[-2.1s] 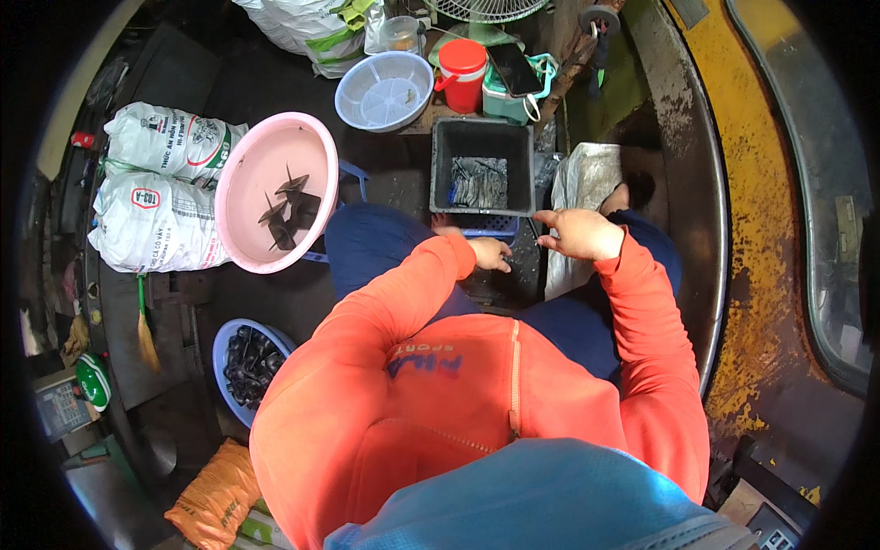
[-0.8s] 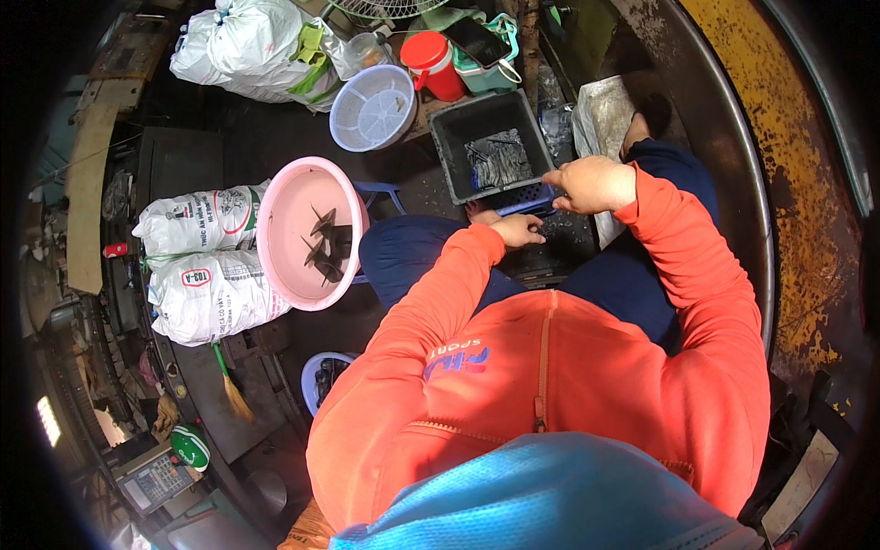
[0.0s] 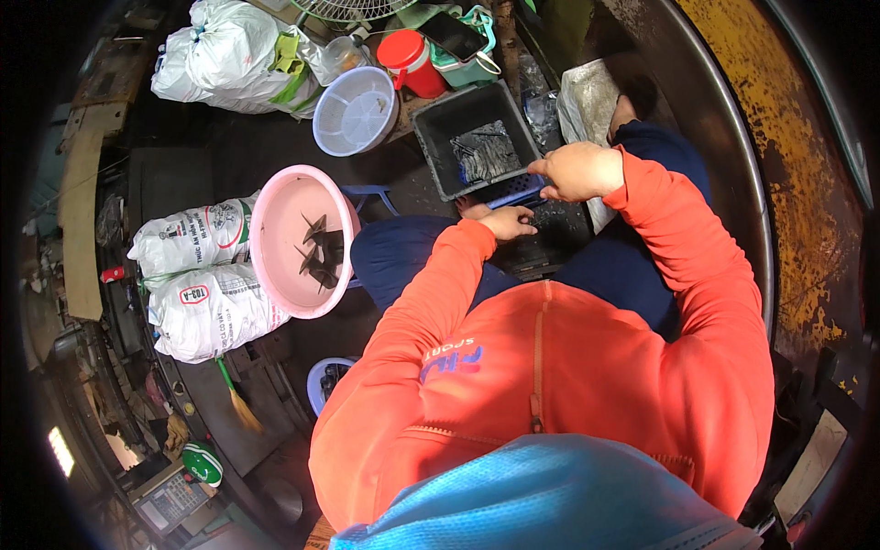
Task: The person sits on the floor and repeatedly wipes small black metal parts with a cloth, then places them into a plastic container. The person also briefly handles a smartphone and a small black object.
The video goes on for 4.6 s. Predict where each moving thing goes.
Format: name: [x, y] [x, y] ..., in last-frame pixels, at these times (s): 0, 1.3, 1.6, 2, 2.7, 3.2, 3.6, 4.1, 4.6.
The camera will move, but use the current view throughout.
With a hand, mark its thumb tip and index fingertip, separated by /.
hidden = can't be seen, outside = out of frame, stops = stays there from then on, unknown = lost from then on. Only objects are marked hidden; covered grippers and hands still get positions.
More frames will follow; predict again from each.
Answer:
small black earbud case: hidden hidden hidden hidden [404, 47] [374, 44] [385, 91] [501, 178] [486, 171]
left hand: [535, 234]/[528, 215] [537, 233]/[529, 216] [505, 201]/[502, 185] [375, 72]/[371, 70] [402, 54]/[401, 47] [382, 47]/[374, 48] [380, 95]/[380, 87] [487, 174]/[503, 184] [476, 175]/[472, 153]
right hand: [547, 195]/[536, 171] [548, 192]/[538, 169] [552, 197]/[540, 170] [566, 197]/[546, 163] [575, 174]/[560, 148] [570, 179]/[551, 149] [559, 187]/[539, 157] [509, 186]/[496, 164] [486, 167]/[499, 167]

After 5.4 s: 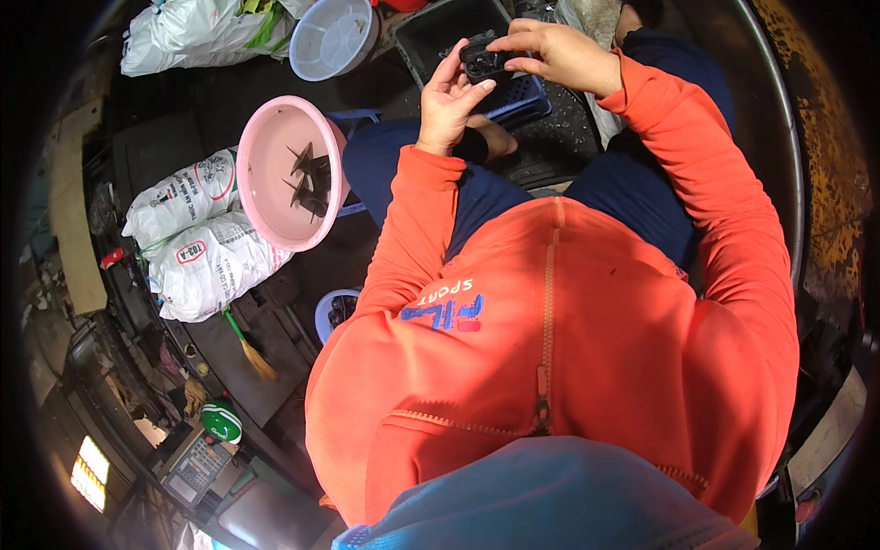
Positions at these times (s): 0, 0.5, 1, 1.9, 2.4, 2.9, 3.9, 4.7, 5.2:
small black earbud case: [484, 59] [506, 92] [514, 95] [546, 106] [549, 113] [550, 119] [370, 54] hidden hidden
left hand: [491, 86]/[466, 43] [503, 106]/[507, 68] [506, 99]/[520, 77] [547, 111]/[553, 91] [561, 144]/[567, 124] [555, 144]/[562, 122] [366, 53]/[358, 54] [390, 19]/[411, 27] [432, 12]/[413, 20]
right hand: [510, 68]/[492, 49] [526, 97]/[516, 81] [533, 99]/[526, 82] [543, 78]/[527, 74] unknown

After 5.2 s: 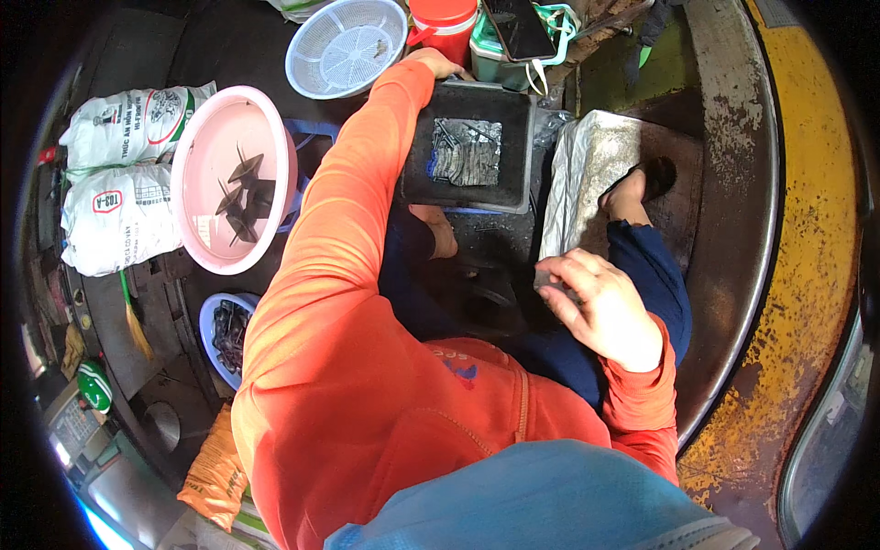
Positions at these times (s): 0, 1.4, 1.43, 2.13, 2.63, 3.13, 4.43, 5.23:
left hand: [459, 74]/[434, 69] [472, 328]/[469, 304] [470, 352]/[470, 329] [477, 270]/[481, 239] [478, 274]/[479, 240] [474, 277]/[478, 244] [453, 240]/[452, 235] [467, 243]/[463, 222]
right hand: [550, 295]/[548, 270] [531, 300]/[532, 272] [525, 304]/[524, 276] outside [556, 222]/[557, 199] [534, 273]/[535, 237] unknown

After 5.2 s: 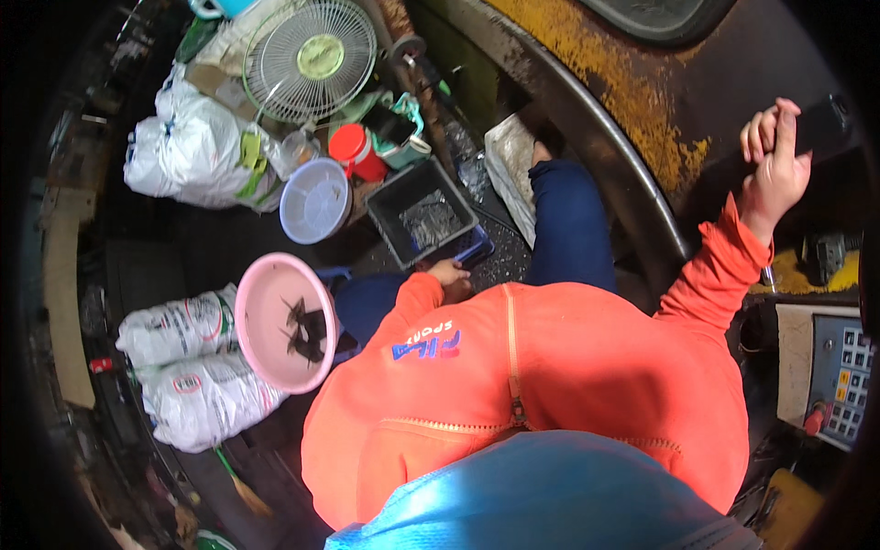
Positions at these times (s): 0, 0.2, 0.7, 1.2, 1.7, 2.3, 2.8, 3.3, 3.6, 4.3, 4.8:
yellow sliding machine door with window: [653, 41] [605, 19] outside outside outside outside outside outside outside outside outside
black molded horn-shaped part with sprue: hidden hidden hidden hidden hidden hidden [422, 81] [299, 326] [299, 299] stops
left hand: [468, 275]/[459, 267] [442, 271]/[430, 254] [361, 281]/[340, 280] [398, 322]/[373, 301] [419, 314]/[400, 297] [445, 272]/[434, 256] [430, 104]/[428, 80] [301, 333]/[297, 330] [297, 304]/[295, 303] [386, 277]/[364, 271] [396, 280]/[383, 274]
right hand: [781, 114]/[770, 99] [706, 17]/[693, 5] outside unknown

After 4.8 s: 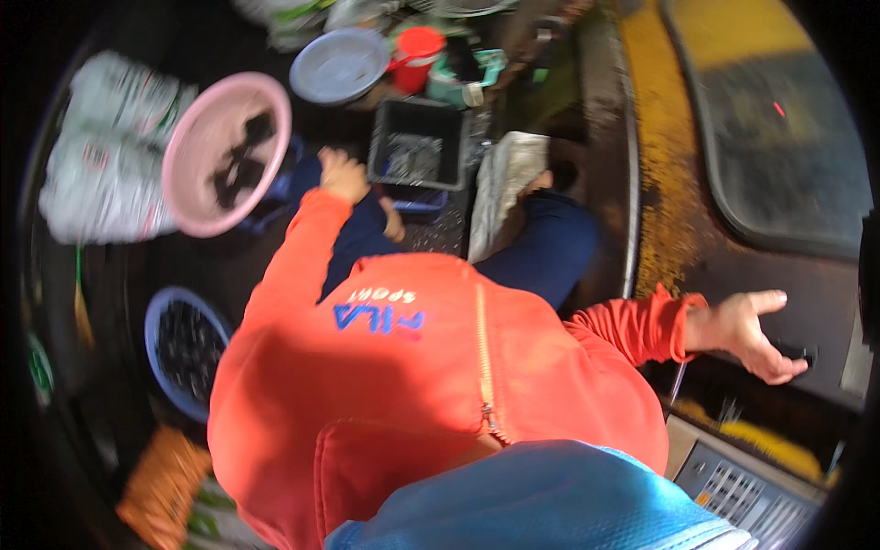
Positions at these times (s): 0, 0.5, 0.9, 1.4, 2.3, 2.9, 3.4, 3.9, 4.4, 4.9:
yellow sliding machine door with window: [770, 158] [792, 191] stops
left hand: [366, 185]/[357, 172] [362, 184]/[353, 168] [352, 196]/[342, 181] [350, 197]/[341, 183] [352, 194]/[343, 181] [350, 193]/[341, 181] [349, 191]/[341, 179] [338, 215]/[325, 181] [358, 235]/[341, 200] [358, 243]/[348, 208]
right hand: [785, 292]/[801, 363] [784, 325]/[797, 350] [772, 365]/[783, 373] [774, 353]/[783, 336] [775, 354]/[784, 338] [775, 353]/[783, 336] [775, 351]/[785, 335] [778, 355]/[783, 335] [588, 97]/[588, 87] [444, 76]/[478, 60]

